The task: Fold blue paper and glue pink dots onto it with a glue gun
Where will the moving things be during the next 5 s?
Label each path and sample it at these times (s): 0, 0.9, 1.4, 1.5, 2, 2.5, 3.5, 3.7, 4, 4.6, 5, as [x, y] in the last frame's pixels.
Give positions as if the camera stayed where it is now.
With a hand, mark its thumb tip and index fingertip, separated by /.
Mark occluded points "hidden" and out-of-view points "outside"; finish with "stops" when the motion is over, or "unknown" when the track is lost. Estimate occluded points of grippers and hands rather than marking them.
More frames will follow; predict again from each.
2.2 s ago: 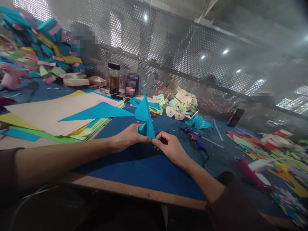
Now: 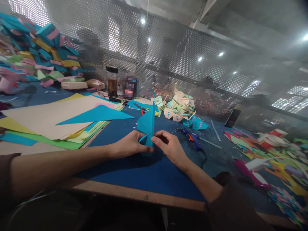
folded blue paper: [147, 128] [153, 128] [159, 126] [160, 126] [156, 119] [156, 124] [155, 154] [156, 160] [156, 165] [156, 157] [153, 134]
left hand: [154, 151]/[145, 149] [156, 149]/[152, 147] [152, 137]/[149, 138] [151, 134]/[147, 135] [147, 124]/[142, 126] [150, 130]/[147, 131] [155, 141]/[148, 143] [155, 145]/[149, 148] [158, 151]/[151, 151] [159, 149]/[151, 152] [151, 129]/[145, 133]
right hand: [152, 139]/[153, 140] [157, 133]/[159, 137] [158, 131]/[159, 138] [158, 131]/[159, 138] [151, 137]/[150, 140] [166, 130]/[168, 123] [162, 127]/[158, 130] [157, 132]/[156, 135] [153, 137]/[153, 139] [159, 130]/[159, 133] [164, 134]/[159, 132]

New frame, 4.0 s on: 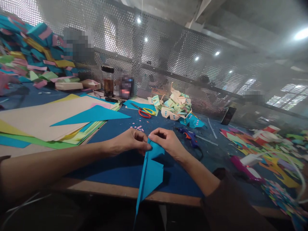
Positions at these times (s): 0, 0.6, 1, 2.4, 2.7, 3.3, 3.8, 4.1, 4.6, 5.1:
folded blue paper: [152, 164] [152, 156] [149, 133] [147, 129] [147, 127] [146, 127] [147, 125] [147, 124] [149, 123] [151, 125]
left hand: [154, 149]/[147, 150] [155, 148]/[148, 151] [147, 128]/[141, 132] [144, 123]/[138, 129] [144, 122]/[137, 128] [144, 122]/[137, 128] [144, 123]/[139, 128] [146, 124]/[140, 128] [146, 126]/[142, 130] [147, 129]/[143, 132]
right hand: [149, 136]/[150, 138] [155, 129]/[155, 132] [160, 133]/[155, 130] [149, 145]/[144, 144] [149, 146]/[143, 144] [147, 148]/[145, 145] [145, 146]/[144, 145] [144, 143]/[147, 143] [145, 141]/[149, 145] [147, 141]/[150, 145]

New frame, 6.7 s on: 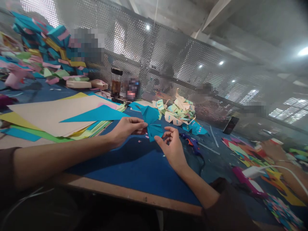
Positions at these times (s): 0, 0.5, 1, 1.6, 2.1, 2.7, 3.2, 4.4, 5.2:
right hand: [156, 136]/[164, 129] [151, 141]/[153, 148] [150, 142]/[151, 149] [150, 142]/[152, 150] [150, 143]/[153, 150] [151, 144]/[154, 151] [151, 144]/[154, 151] [150, 143]/[151, 148] [151, 143]/[154, 150]

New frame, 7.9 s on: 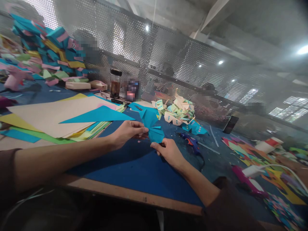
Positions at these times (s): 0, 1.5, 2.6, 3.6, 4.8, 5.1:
right hand: [151, 143]/[158, 153] [149, 145]/[151, 150] [150, 145]/[155, 153] [157, 137]/[149, 145] [152, 141]/[152, 151] [151, 141]/[151, 151]

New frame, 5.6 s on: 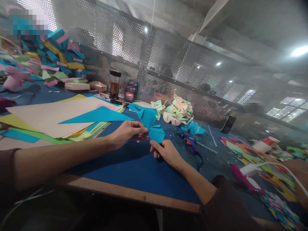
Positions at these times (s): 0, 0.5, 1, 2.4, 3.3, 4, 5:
folded blue paper: [153, 126] [152, 127] [152, 129] [150, 131] [151, 135] [147, 132] [140, 119]
left hand: [151, 130]/[145, 133] [151, 131]/[145, 134] [151, 133]/[146, 136] [150, 134]/[146, 135] [146, 125]/[144, 126] [144, 122]/[142, 124] [134, 112]/[134, 114]
right hand: [150, 141]/[151, 153] [149, 142]/[154, 155] [150, 141]/[152, 152] [157, 135]/[157, 140] [164, 132]/[163, 136] [162, 133]/[159, 135] [190, 137]/[193, 141]

